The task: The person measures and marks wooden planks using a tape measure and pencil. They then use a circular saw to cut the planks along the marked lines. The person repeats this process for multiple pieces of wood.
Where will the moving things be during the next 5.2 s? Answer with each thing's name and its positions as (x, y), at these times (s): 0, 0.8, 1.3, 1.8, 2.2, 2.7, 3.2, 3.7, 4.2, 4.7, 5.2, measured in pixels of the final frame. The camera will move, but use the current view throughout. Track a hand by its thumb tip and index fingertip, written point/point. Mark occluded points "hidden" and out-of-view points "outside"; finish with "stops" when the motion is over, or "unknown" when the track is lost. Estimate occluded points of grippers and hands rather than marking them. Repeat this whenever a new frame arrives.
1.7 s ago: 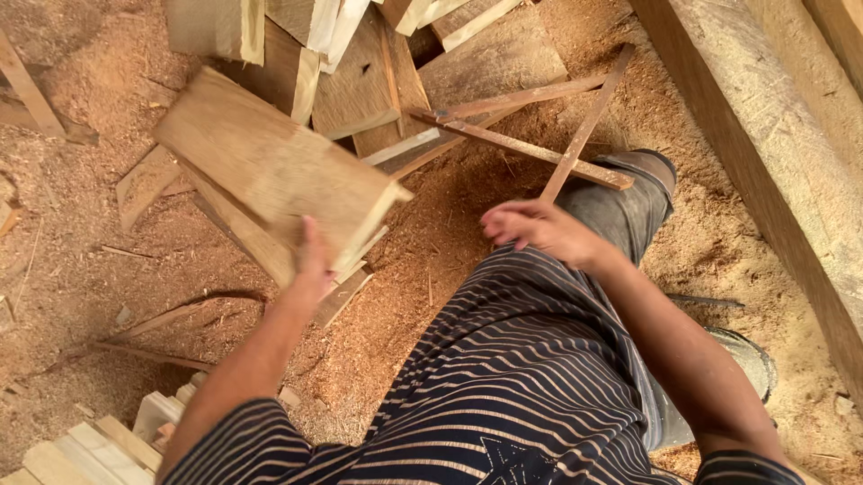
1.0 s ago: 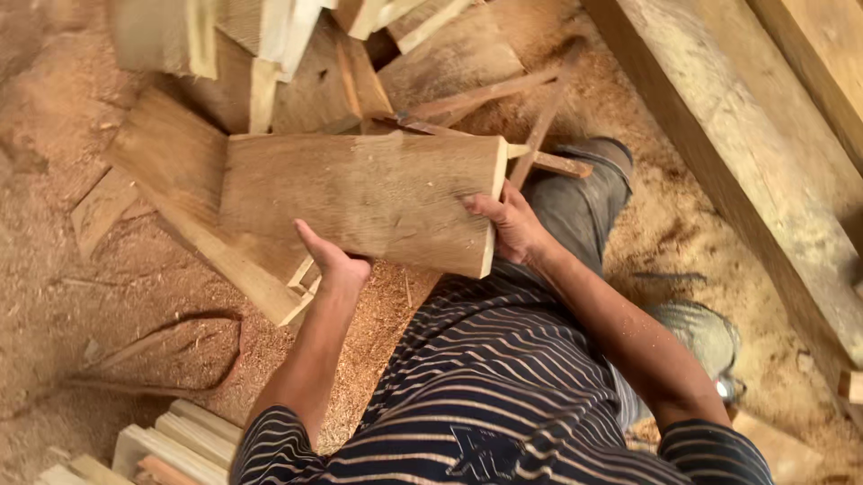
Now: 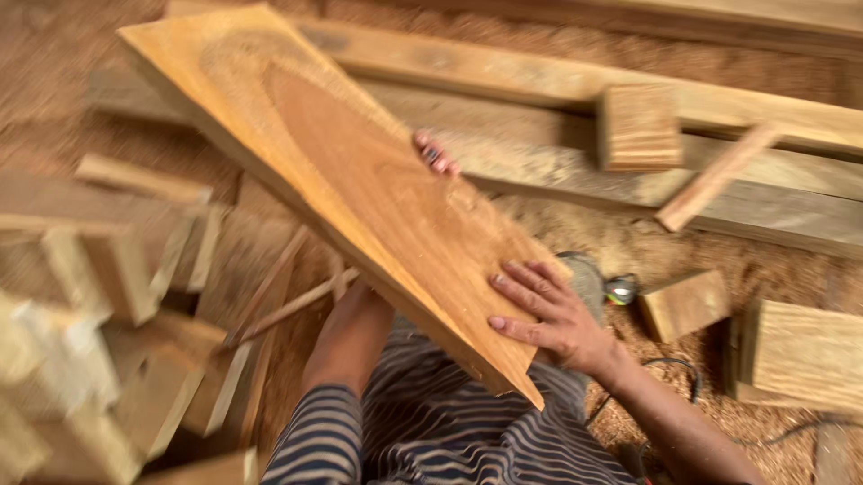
long tapered wooden plank: (353, 195) (477, 101) (424, 159) (399, 145) (415, 96) (496, 154) (488, 200) (504, 214) (552, 214) (540, 208) (542, 209)
square wooden block: (639, 128) (639, 128) (639, 128) (639, 128) (639, 128) (648, 182) (643, 150) (635, 106) stops
left hand: (405, 143)/(418, 141) (510, 106)/(507, 103) (449, 156)/(441, 166) (433, 151)/(416, 160) (506, 71)/(469, 38) (555, 136)/(542, 87) (513, 185)/(524, 173) (503, 240)/(505, 202) (429, 181)/(421, 186) stops
right hand: (499, 347)/(492, 323) (614, 320)/(625, 274) (572, 267)/(572, 253) (554, 268)/(558, 251) (670, 216)/(661, 202) (593, 193)/(658, 174) (575, 223)/(626, 227) (684, 236)/(653, 240) (732, 195)/(725, 207) (704, 168)/(707, 197) (710, 178)/(699, 186)

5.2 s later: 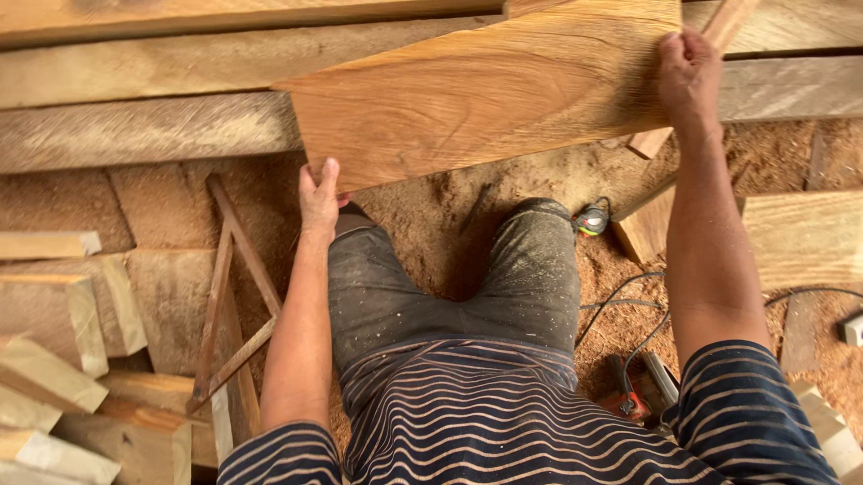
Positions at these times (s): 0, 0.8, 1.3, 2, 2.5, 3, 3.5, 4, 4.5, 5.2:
long tapered wooden plank: (485, 92) (465, 97) (446, 90) (470, 63) stops
black and yellow-green tape measure: (592, 218) (592, 218) (592, 218) (606, 225) (586, 254) (562, 289) (570, 191) (666, 111) (680, 93) (657, 100)
dark pencil: (476, 206) (476, 206) (476, 206) (477, 204) (475, 193) (473, 178) (470, 154) (314, 91) (345, 90) (472, 125)
left hand: (332, 159)/(327, 162) (328, 152)/(318, 148) (326, 139)/(309, 137) (462, 218)/(457, 201) unknown
right hand: (673, 36)/(660, 49) (670, 42)/(660, 54) (665, 78)/(654, 79) (571, 233)/(586, 205) (578, 250)/(558, 255) (531, 271)/(541, 270) (534, 185)/(549, 173) (631, 109)/(659, 107) (638, 100)/(670, 94) (621, 112)/(650, 101)

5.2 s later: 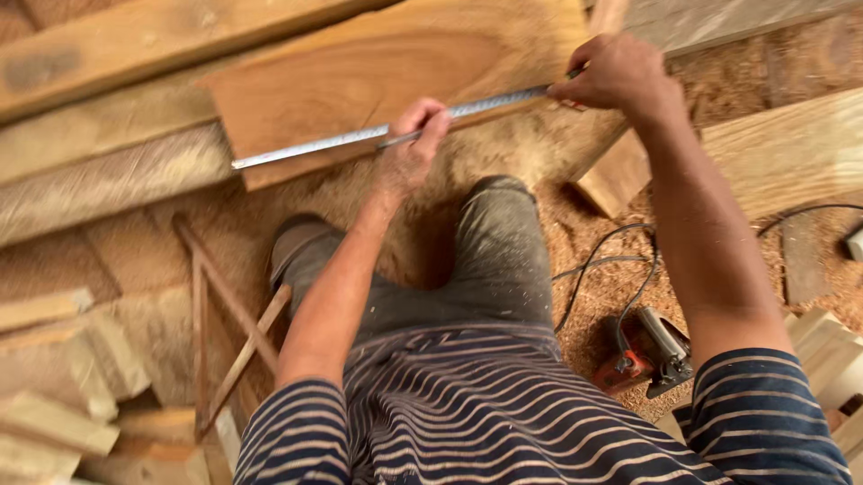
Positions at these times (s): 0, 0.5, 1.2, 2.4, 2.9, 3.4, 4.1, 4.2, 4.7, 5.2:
short plank with dark arched grain: (785, 155) (785, 155) (785, 155) (785, 155) (785, 155) (785, 155) (785, 155) (785, 155) (798, 179) outside
black and yellow-green tape measure: (574, 78) (582, 60) (579, 64) (574, 66) (552, 138) (536, 199) (566, 239) stops
dark pencil: (402, 137) (417, 141) (441, 93) (452, 96) (418, 166) (439, 233) (433, 226) (434, 235) (438, 236) (426, 235)
left hand: (442, 116)/(444, 126) (448, 135)/(449, 131) (474, 89)/(474, 92) (482, 88)/(482, 94) (462, 165)/(462, 182) (449, 243)/(430, 254) (439, 243)/(417, 256) (441, 245)/(419, 258) (442, 246)/(421, 261) (435, 245)/(417, 261)
right hand: (552, 94)/(579, 78) (553, 84)/(582, 65) (561, 77)/(587, 66) (558, 77)/(584, 65) (530, 149)/(551, 152) (518, 186)/(526, 193) (653, 181)/(669, 187) (681, 155)/(730, 145) (714, 193)/(754, 169) (788, 293)/(810, 295)

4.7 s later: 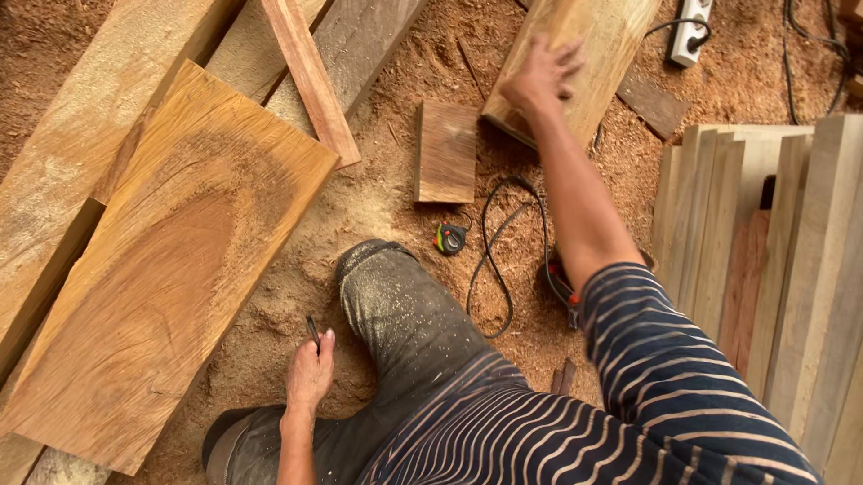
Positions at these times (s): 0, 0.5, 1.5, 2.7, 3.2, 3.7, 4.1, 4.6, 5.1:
short plank with dark arched grain: (560, 54) (678, 75) (113, 366) (45, 331) (52, 318) (47, 321) (47, 314) (44, 330) (64, 292)
dark pencil: (314, 333) (306, 336) outside (36, 431) (45, 431) (11, 438) (8, 443) (253, 341) (232, 189)
left hand: (329, 332)/(325, 356) (323, 336)/(323, 357) (61, 405)/(58, 434) (113, 420)/(54, 452) (110, 419)/(58, 453) (101, 426)/(38, 459) (97, 425)/(36, 460) (242, 354)/(223, 363) (90, 413)/(32, 435)
right hand: (520, 95)/(537, 44) (648, 128)/(668, 115) (238, 189)/(210, 148) (238, 243)/(178, 197) (233, 243)/(175, 203) (239, 236)/(183, 211) (234, 234)/(180, 211) (225, 369)/(210, 354) (220, 178)/(222, 185)

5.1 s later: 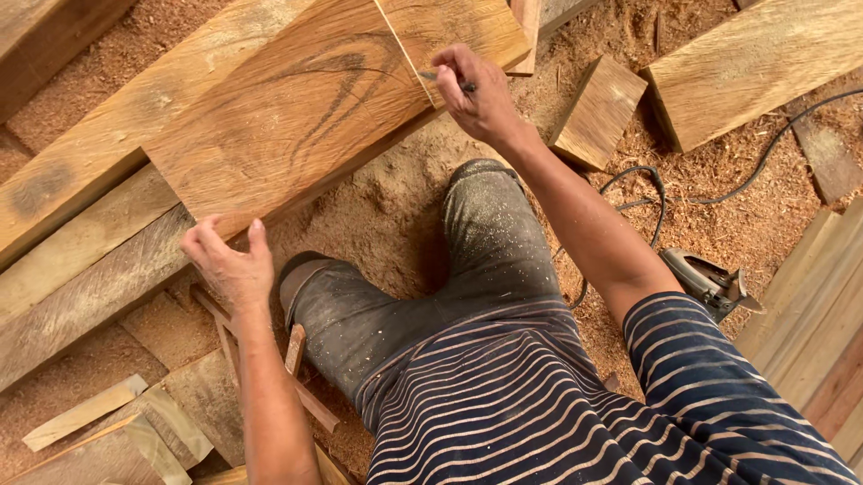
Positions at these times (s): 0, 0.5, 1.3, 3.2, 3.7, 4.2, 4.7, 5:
short plank with dark arched grain: (290, 115) (286, 119) (291, 104) hidden hidden hidden (329, 91) (334, 96)
dark pencil: (448, 79) (458, 87) (671, 460) (496, 175) (498, 174) (503, 176) (507, 151) (475, 98)
left hand: (256, 225)/(218, 219) (242, 223)/(204, 218) (245, 198)/(205, 189) unknown
right hand: (447, 64)/(440, 74) (441, 79)/(442, 97) outside (500, 185)/(507, 171) (500, 185)/(506, 174) (502, 184)/(508, 174) (496, 148)/(498, 132) (461, 92)/(472, 67)

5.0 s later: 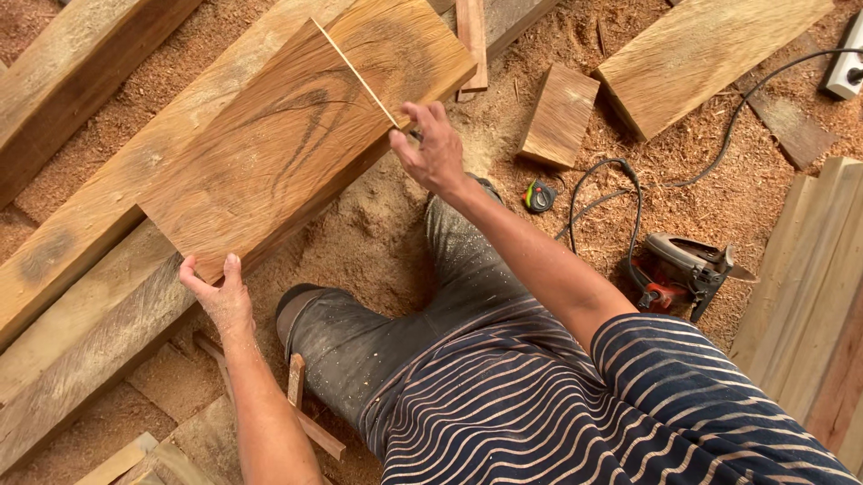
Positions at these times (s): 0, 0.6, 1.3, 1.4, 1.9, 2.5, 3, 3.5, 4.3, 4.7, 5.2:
short plank with dark arched grain: (267, 151) (267, 197) (400, 171) (467, 133) (835, 88) (690, 82) (677, 56) stops
dark pencil: (413, 136) (407, 179) (510, 206) (527, 211) (727, 130) hidden hidden hidden hidden hidden hidden
triangular wooden square: (276, 401) (276, 401) (276, 401) (276, 401) (263, 381) (257, 365) (249, 408) (166, 417) (285, 173) (282, 169) (284, 165)
left hand: (231, 254)/(191, 256) (222, 297)/(217, 312) (305, 297)/(284, 279) (305, 287)/(285, 269) (253, 346)/(235, 353) (284, 360)/(280, 372) (268, 429)/(274, 442) (207, 447)/(191, 478) (324, 237)/(276, 212) (306, 248)/(255, 200) (310, 244)/(257, 200)
right hand: (398, 132)/(405, 109) (379, 179)/(390, 148) (480, 180)/(471, 178) (553, 156)/(543, 157) (827, 101)/(796, 105) (681, 104)/(679, 108) (552, 136)/(550, 138) (399, 256)/(395, 258) (372, 171)/(373, 186) (365, 160)/(372, 184) (363, 159)/(371, 183)

